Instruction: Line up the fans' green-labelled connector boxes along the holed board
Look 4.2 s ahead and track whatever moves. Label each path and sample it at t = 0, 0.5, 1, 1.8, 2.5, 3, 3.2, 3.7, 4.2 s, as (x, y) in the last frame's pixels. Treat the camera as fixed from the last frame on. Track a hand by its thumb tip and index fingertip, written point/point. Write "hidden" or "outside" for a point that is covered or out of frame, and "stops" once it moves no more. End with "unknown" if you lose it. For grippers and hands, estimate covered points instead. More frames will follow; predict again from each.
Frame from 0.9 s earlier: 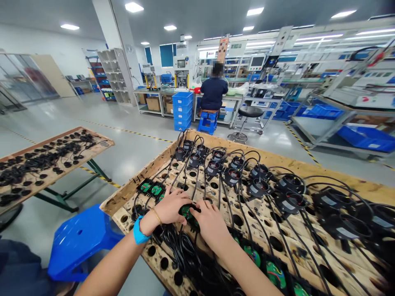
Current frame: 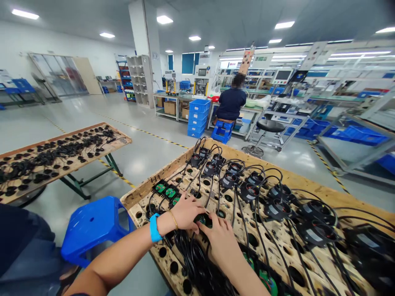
left hand: (202, 234)/(207, 212) (186, 221)/(196, 205) (187, 220)/(195, 206) (177, 216)/(185, 195) (177, 211)/(184, 197) (172, 209)/(182, 191) (164, 202)/(177, 185) (164, 199)/(174, 188) unknown
right hand: (210, 235)/(197, 223) (211, 236)/(200, 225) (201, 213)/(192, 210) (196, 209)/(185, 203) (188, 208)/(178, 200) (186, 213)/(176, 202) (188, 204)/(175, 192) (174, 198)/(173, 198) (178, 198)/(174, 195)

